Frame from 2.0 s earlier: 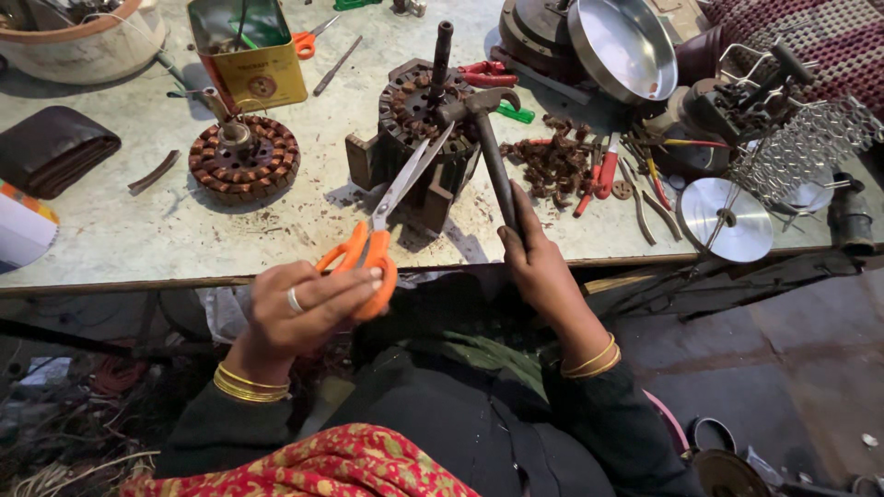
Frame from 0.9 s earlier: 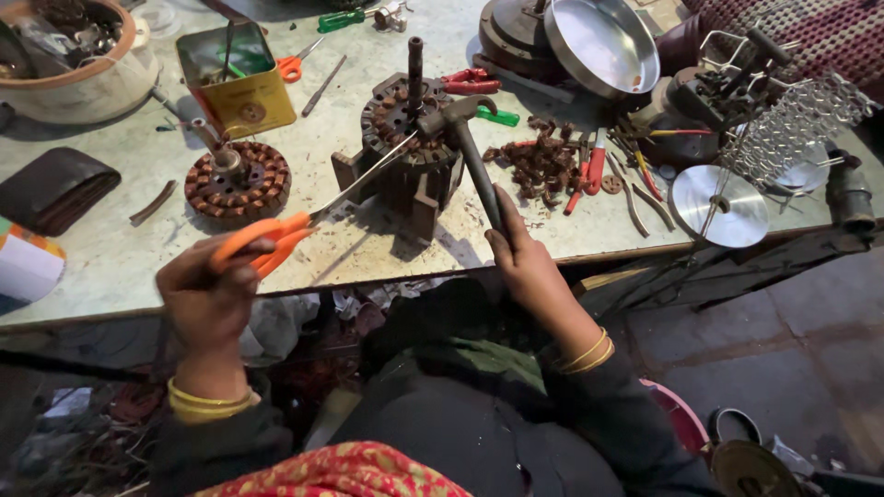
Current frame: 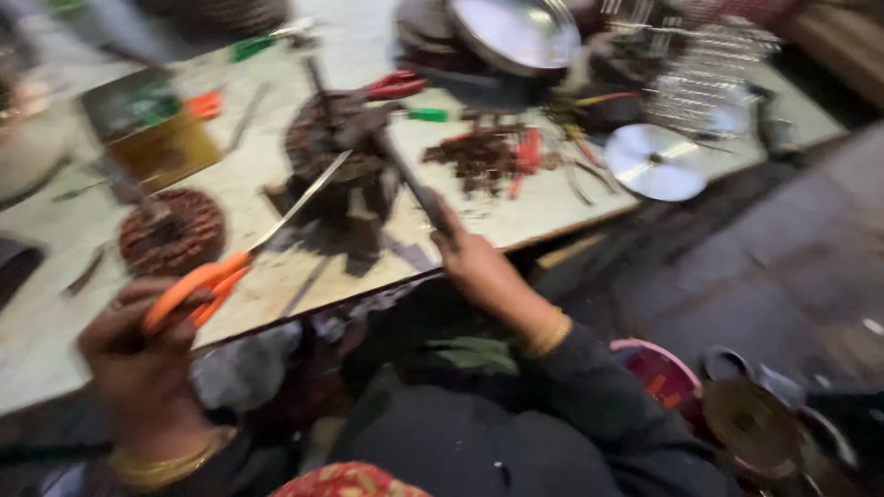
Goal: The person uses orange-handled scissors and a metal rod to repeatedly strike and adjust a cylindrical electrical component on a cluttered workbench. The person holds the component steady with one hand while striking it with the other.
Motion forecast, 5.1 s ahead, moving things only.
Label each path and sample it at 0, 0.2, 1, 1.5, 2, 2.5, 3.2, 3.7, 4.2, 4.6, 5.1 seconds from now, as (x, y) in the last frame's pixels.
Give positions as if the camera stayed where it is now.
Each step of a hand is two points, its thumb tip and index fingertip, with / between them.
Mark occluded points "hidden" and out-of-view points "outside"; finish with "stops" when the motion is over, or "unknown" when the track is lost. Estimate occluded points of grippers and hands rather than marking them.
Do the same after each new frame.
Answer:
large orange-handled scissors: (258, 250) (247, 251) (215, 288) (250, 288) (256, 275) (263, 275) (259, 274) (252, 265) (251, 259) (269, 286) (222, 284)
claw hammer: (403, 171) (400, 172) (391, 174) (395, 178) (399, 179) (371, 156) (367, 163) stops
left hand: (198, 323)/(200, 301) (130, 303)/(148, 282) (170, 372)/(163, 351) (234, 381)/(207, 353) (240, 366)/(219, 342) (249, 368)/(224, 344) (231, 357)/(219, 344) (126, 326)/(153, 314) (113, 324)/(145, 307) (269, 393)/(249, 359) (169, 381)/(171, 352)
right hand: (429, 236)/(435, 190) (428, 248)/(435, 198) (422, 251)/(428, 199) (423, 250)/(428, 200) (428, 249)/(430, 200) (393, 214)/(395, 149) (393, 235)/(390, 166) stops

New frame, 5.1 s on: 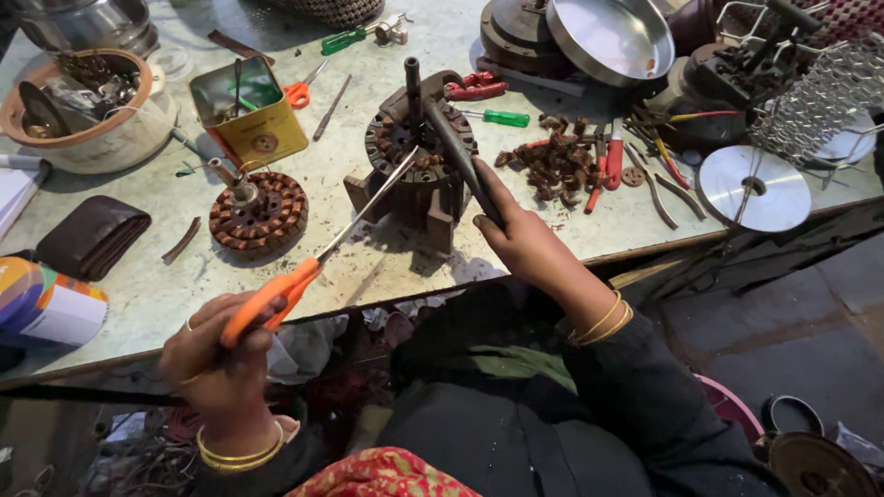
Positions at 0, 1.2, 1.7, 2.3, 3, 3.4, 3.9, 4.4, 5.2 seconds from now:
large orange-handled scissors: (325, 254) (375, 254) (334, 239) (343, 237) (340, 241) (370, 239) (351, 231) (341, 224) (378, 238)
claw hammer: (457, 152) (458, 150) (450, 150) (453, 150) (460, 129) (463, 131) (464, 133) (458, 145) (453, 146)
left hand: (276, 337)/(274, 311) (364, 352)/(353, 329) (232, 289)/(246, 283) (224, 282)/(248, 268) (348, 337)/(343, 314) (391, 344)/(409, 317) (355, 326)/(344, 295) (256, 268)/(287, 243) (317, 307)/(345, 269)
right hand: (475, 225)/(480, 158) (477, 226)/(482, 154) (472, 226)/(474, 158) (472, 223)/(477, 157) (484, 208)/(485, 143) (487, 205)/(484, 139) (485, 210)/(488, 146) (475, 219)/(482, 156) (473, 220)/(477, 154)

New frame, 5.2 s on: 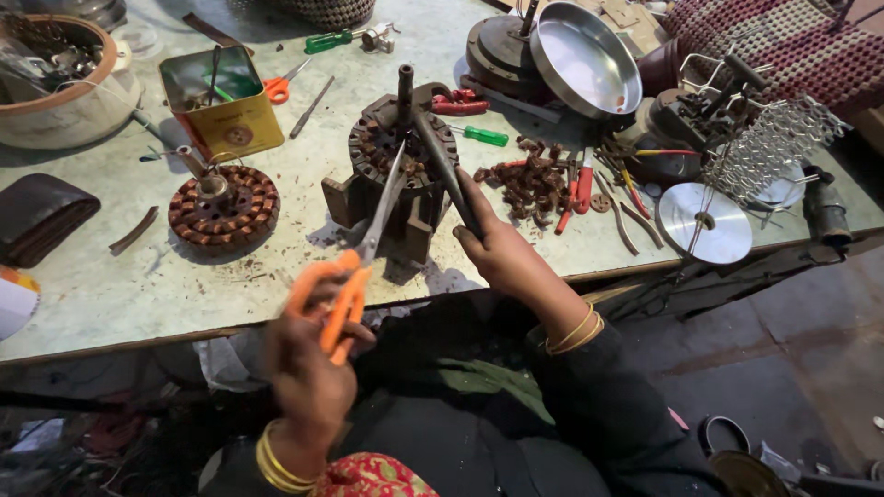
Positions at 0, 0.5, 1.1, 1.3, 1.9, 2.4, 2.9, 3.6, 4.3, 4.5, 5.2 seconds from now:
large orange-handled scissors: (367, 248) (349, 251) (354, 251) (335, 246) (331, 243) (327, 238) (322, 246) (326, 237) (328, 239) (321, 242) (324, 234)
claw hammer: (442, 162) (438, 160) (439, 163) (436, 162) (436, 162) (435, 165) (514, 158) (590, 129) (462, 204) (509, 155) (447, 132)
left hand: (300, 317)/(330, 278) (307, 353)/(327, 309) (340, 342)/(316, 304) (305, 339)/(278, 290) (293, 294)/(268, 284) (239, 270)/(254, 280) (239, 262)/(247, 290) (257, 257)/(262, 284) (260, 259)/(263, 285) (251, 263)/(256, 284) (221, 250)/(253, 260)
right hand: (457, 236)/(465, 172) (455, 235)/(461, 171) (452, 234)/(459, 168) (452, 234)/(458, 169) (451, 233)/(460, 169) (447, 232)/(456, 167) (506, 246)/(538, 183) (567, 241)/(612, 174) (505, 266)/(504, 189) (531, 242)/(540, 157) (464, 191)/(465, 128)

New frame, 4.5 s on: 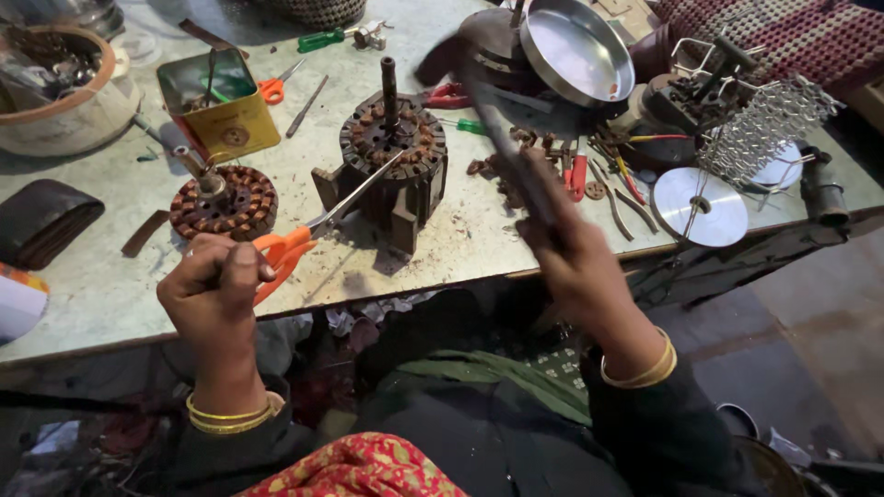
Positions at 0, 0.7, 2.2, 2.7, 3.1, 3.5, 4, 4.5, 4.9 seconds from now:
large orange-handled scissors: (319, 228) (322, 221) (353, 246) (320, 243) (337, 231) (340, 237) (330, 251) (338, 251) (352, 257)
claw hammer: (500, 138) (443, 120) (457, 126) (473, 181) (465, 173) (463, 179) (479, 177) (471, 194) (471, 194)
left hand: (252, 247)/(257, 268) (223, 236)/(254, 246) (261, 294)/(294, 301) (325, 248)/(339, 240) (256, 292)/(259, 262) (276, 302)/(268, 266) (321, 269)/(312, 236) (294, 335)/(274, 287) (306, 345)/(336, 312)
right hand: (524, 224)/(530, 138) (460, 178)/(460, 116) (460, 186)/(469, 135) (474, 239)/(475, 188) (483, 243)/(485, 196) (476, 244)/(481, 190) (466, 242)/(471, 199) (474, 200)/(479, 151) (406, 95)/(401, 35)

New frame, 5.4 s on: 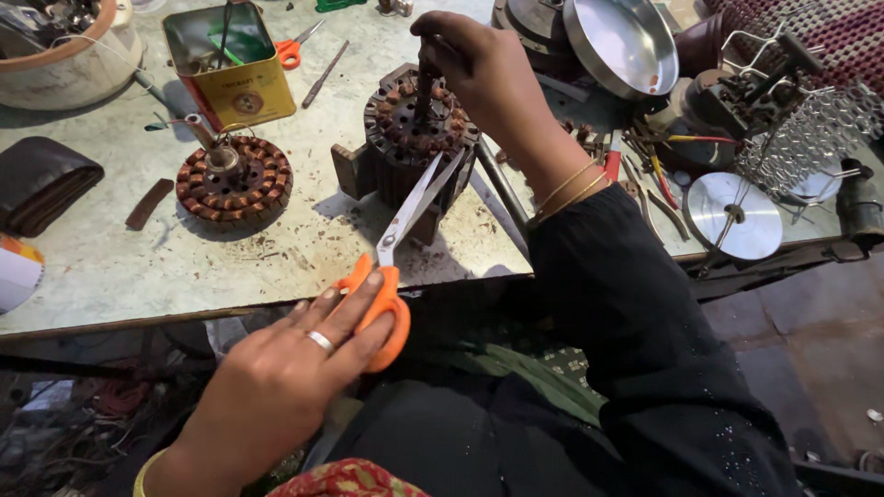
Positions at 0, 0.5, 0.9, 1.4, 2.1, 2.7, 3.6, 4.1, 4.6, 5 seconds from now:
large orange-handled scissors: (387, 246) (393, 241) (415, 247) (354, 224) (396, 261) (381, 233) (349, 242) (347, 235) (345, 240) (338, 241)
motor stator with long dark shaft and cut windings: (421, 119) (426, 119) (428, 122) (427, 126) (431, 137) (423, 120) (420, 131) (426, 132) (435, 134) (435, 134)
left hand: (341, 350)/(383, 302) (367, 323)/(348, 268) (398, 323)/(374, 279) (292, 268)/(270, 231) (379, 325)/(364, 318) (340, 296)/(318, 282) (322, 296)/(313, 284) (308, 277)/(285, 288) (205, 275)/(265, 252) (224, 254)/(248, 249)
right hand: (428, 47)/(422, 24) (433, 50)/(425, 20) (432, 49)/(431, 21) (427, 60)/(426, 37) (428, 58)/(426, 33) (427, 103)/(425, 58) (423, 101)/(432, 87) (423, 96)/(429, 85) (509, 214)/(514, 199) (511, 236)/(515, 192)

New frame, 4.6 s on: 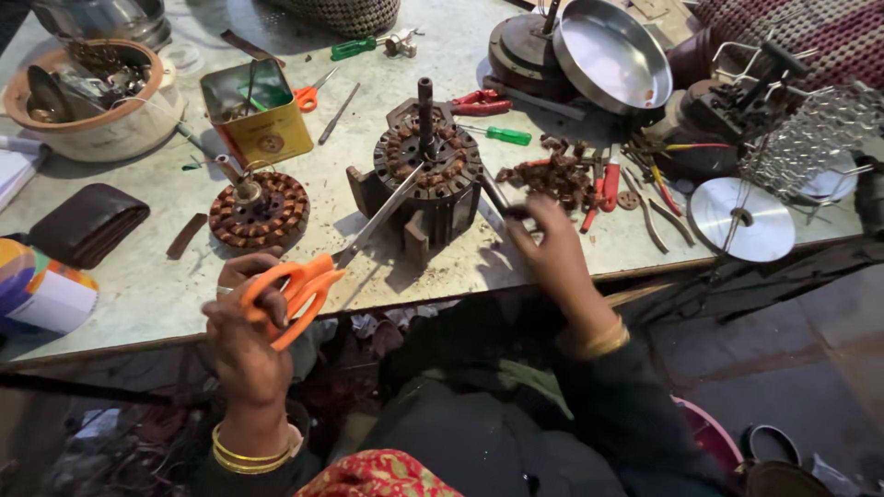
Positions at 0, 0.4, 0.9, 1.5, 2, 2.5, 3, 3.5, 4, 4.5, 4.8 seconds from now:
claw hammer: (497, 197) (499, 203) (588, 153) (604, 162) (566, 174) (493, 214) (500, 200) (491, 191) (488, 189) (501, 185) (543, 194)
left hand: (223, 293)/(275, 271) (242, 275)/(263, 271) (239, 280)/(256, 275) (240, 272)/(259, 269) (243, 269)/(265, 267) (246, 267)/(272, 263) (209, 267)/(265, 271) (215, 281)/(238, 315) (248, 300)/(269, 336) (252, 323)/(290, 299) (308, 328)/(303, 302)
right hand: (506, 225)/(510, 211) (514, 247)/(514, 205) (566, 245)/(607, 188) (569, 229)/(606, 168) (531, 248)/(549, 172) (509, 290)/(497, 213) (507, 262)/(509, 200) (501, 261)/(507, 202) (498, 260)/(510, 201) (512, 252)/(522, 200) (544, 255)/(560, 210)

